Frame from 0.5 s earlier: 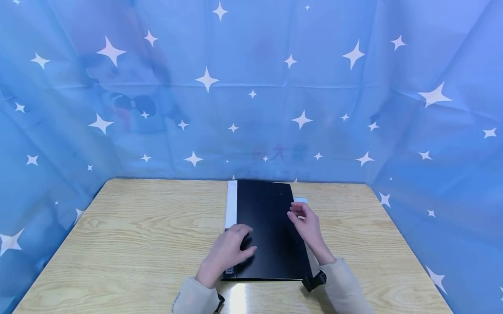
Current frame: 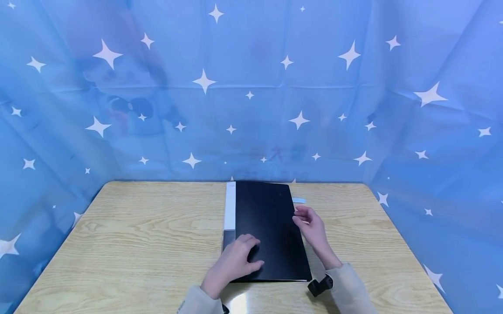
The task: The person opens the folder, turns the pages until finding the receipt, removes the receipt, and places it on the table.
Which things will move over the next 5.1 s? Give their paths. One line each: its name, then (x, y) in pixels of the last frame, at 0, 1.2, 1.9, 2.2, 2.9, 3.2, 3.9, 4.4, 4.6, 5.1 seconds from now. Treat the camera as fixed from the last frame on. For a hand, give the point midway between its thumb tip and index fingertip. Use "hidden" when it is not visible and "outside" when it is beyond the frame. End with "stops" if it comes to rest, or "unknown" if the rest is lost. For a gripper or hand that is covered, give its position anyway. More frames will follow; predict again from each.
black folder: (263, 231) (263, 231) (263, 231) (263, 232) (265, 230) (265, 228) (263, 224) (261, 223) (260, 223) (256, 222)
left hand: (267, 253) (289, 274) (293, 270) (291, 268) (290, 272) (290, 267) (286, 260) (280, 256) (278, 254) (267, 249)
right hand: (301, 213) (309, 217) (311, 218) (311, 218) (316, 216) (315, 216) (305, 223) (298, 228) (297, 230) (293, 233)

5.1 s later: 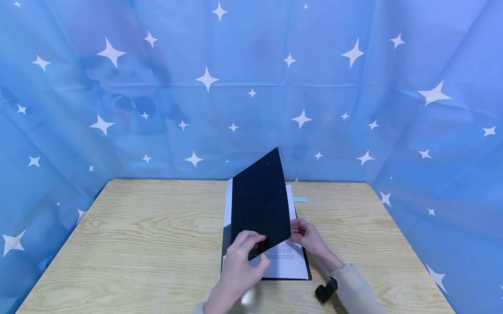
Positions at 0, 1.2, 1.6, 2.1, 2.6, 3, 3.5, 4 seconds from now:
black folder: (258, 220) (246, 224) (243, 223) (233, 221) (227, 222) (224, 224) (221, 226) (222, 228)
left hand: (269, 248) (222, 240) (212, 240) (192, 242) (177, 243) (159, 245) (138, 249) (129, 258)

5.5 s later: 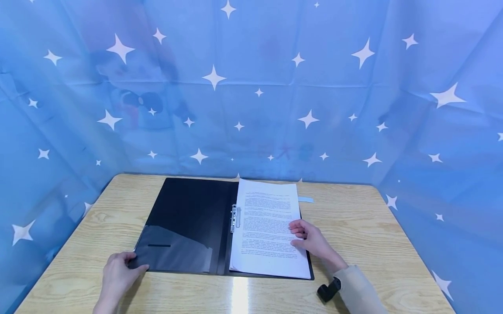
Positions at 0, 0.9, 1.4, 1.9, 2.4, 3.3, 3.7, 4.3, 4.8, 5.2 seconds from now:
right hand: (296, 234) (297, 234) (301, 220) (308, 201) (308, 187) (306, 183) (307, 183) (307, 184) (306, 183) (303, 186)

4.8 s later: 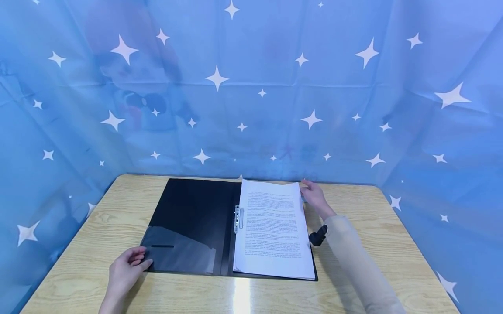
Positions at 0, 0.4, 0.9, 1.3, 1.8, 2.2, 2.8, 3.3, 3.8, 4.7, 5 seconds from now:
printed white page: (272, 228) (272, 227) (272, 227) (272, 227) (273, 226) (272, 226) (272, 226) (270, 224) (267, 221) (258, 217) (250, 216)
left hand: (152, 256) (152, 256) (152, 255) (152, 255) (152, 256) (152, 255) (152, 255) (152, 256) (153, 255) (184, 238) (203, 231)
right hand: (309, 184) (306, 186) (306, 186) (305, 188) (306, 193) (307, 198) (304, 206) (298, 204) (286, 198) (260, 192) (252, 193)

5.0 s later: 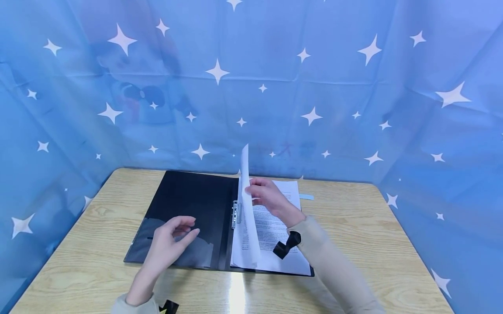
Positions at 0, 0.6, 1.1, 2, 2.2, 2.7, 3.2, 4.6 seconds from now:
printed white page: (248, 212) (238, 212) (232, 214) (225, 216) (224, 216) (219, 214) (214, 214) (211, 219)
left hand: (202, 227) (224, 222) (227, 230) (213, 230) (211, 229) (202, 227) (192, 226) (184, 234)
right hand: (252, 190) (239, 192) (231, 194) (227, 193) (227, 193) (230, 197) (245, 199) (280, 197)

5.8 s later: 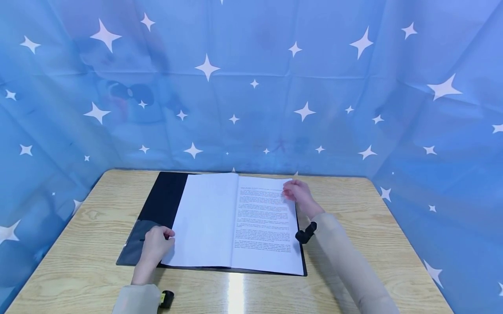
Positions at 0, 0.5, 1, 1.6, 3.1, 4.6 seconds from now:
right hand: (291, 185) (299, 174) (299, 174) (300, 174) (296, 182) (295, 199)

